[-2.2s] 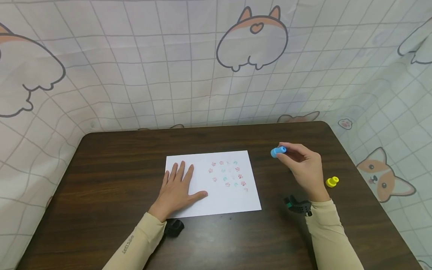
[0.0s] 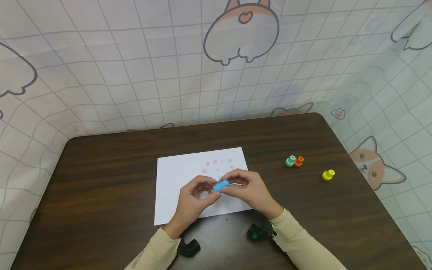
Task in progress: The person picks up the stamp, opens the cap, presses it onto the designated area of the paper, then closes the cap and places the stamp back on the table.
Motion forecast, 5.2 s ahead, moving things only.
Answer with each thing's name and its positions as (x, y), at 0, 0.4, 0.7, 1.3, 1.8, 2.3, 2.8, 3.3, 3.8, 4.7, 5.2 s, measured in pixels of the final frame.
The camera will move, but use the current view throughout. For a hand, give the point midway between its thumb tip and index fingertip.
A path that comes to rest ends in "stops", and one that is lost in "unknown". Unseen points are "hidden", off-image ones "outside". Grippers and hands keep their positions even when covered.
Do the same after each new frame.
blue stamp: (223, 184) (223, 184) (223, 183) (224, 183) (224, 184) (224, 183) (224, 184) (224, 182) (228, 178) (234, 173) (234, 176)
blue stamp cap: (216, 188) (216, 188) (217, 188) (216, 186) (216, 187) (215, 186) (215, 185) (214, 185) (206, 185) (196, 185) (196, 186)
left hand: (217, 186) (217, 187) (217, 186) (216, 186) (216, 186) (216, 185) (216, 183) (215, 184) (208, 185) (197, 185) (197, 186)
right hand: (222, 183) (222, 182) (222, 182) (222, 181) (222, 183) (221, 182) (221, 182) (222, 180) (226, 175) (232, 172) (232, 174)

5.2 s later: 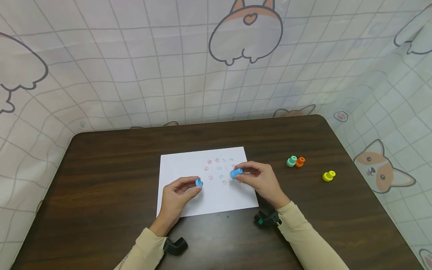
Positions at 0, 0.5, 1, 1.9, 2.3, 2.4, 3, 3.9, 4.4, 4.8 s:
blue stamp: (236, 173) (236, 180) (236, 184) (236, 185) stops
right hand: (234, 172) (234, 178) (234, 182) (233, 184) stops

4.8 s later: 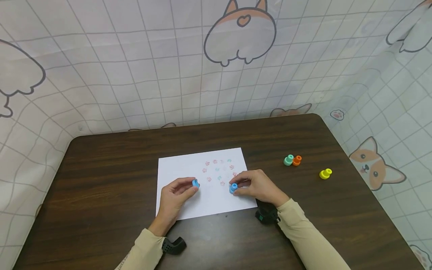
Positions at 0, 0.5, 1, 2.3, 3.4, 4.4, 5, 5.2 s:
blue stamp: (234, 187) (237, 176) (241, 169) (232, 175) (229, 178) (228, 178) (228, 177) (234, 176)
blue stamp cap: (196, 183) (196, 181) (202, 175) (223, 181) (222, 181) (222, 181) (221, 181) (227, 179)
left hand: (196, 182) (197, 180) (203, 174) (224, 179) (223, 179) (223, 180) (221, 179) (216, 177)
right hand: (231, 186) (235, 176) (239, 167) (231, 173) (227, 177) (226, 177) (227, 177) (231, 175)

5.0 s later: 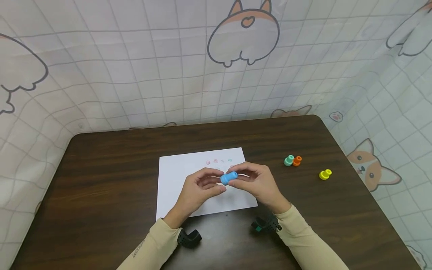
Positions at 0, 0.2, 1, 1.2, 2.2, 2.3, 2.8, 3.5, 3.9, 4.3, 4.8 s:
blue stamp: (230, 177) (236, 175) (276, 171) (282, 171) (300, 174) (301, 175) (305, 175) (308, 175) (312, 175) stops
blue stamp cap: (223, 180) (229, 178) (269, 173) (276, 173) (294, 177) (295, 177) (300, 178) (304, 178) (308, 177) stops
left hand: (223, 179) (218, 177) (193, 172) (191, 175) (187, 181) (187, 181) unknown
right hand: (229, 176) (233, 174) (272, 170) (278, 170) (293, 172) (294, 173) (298, 173) (303, 172) (306, 173) (308, 173) (310, 173)

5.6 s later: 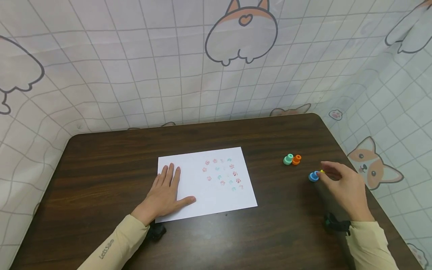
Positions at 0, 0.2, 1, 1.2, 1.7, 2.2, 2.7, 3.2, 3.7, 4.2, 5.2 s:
orange stamp: (296, 160) (296, 160) (296, 160) (296, 160) (296, 159) (296, 160) (294, 162) (293, 167) (291, 169) (290, 165) (272, 151)
right hand: (315, 167) (312, 160) (296, 151) (295, 152) (293, 154) (292, 156) (291, 159) (289, 163) (288, 167) (286, 163) (270, 148)

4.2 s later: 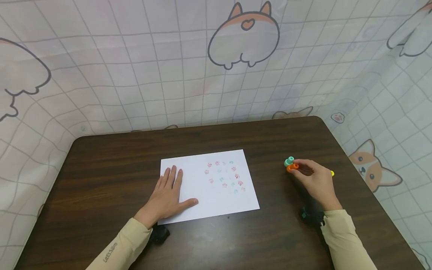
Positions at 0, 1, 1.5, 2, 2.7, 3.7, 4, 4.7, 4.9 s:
orange stamp: (292, 167) (274, 153) (264, 148) (251, 146) (244, 151) (235, 158) (231, 161) (223, 169) (222, 170)
right hand: (288, 165) (272, 151) (262, 146) (250, 145) (243, 150) (234, 157) (230, 160) (223, 167) (222, 169)

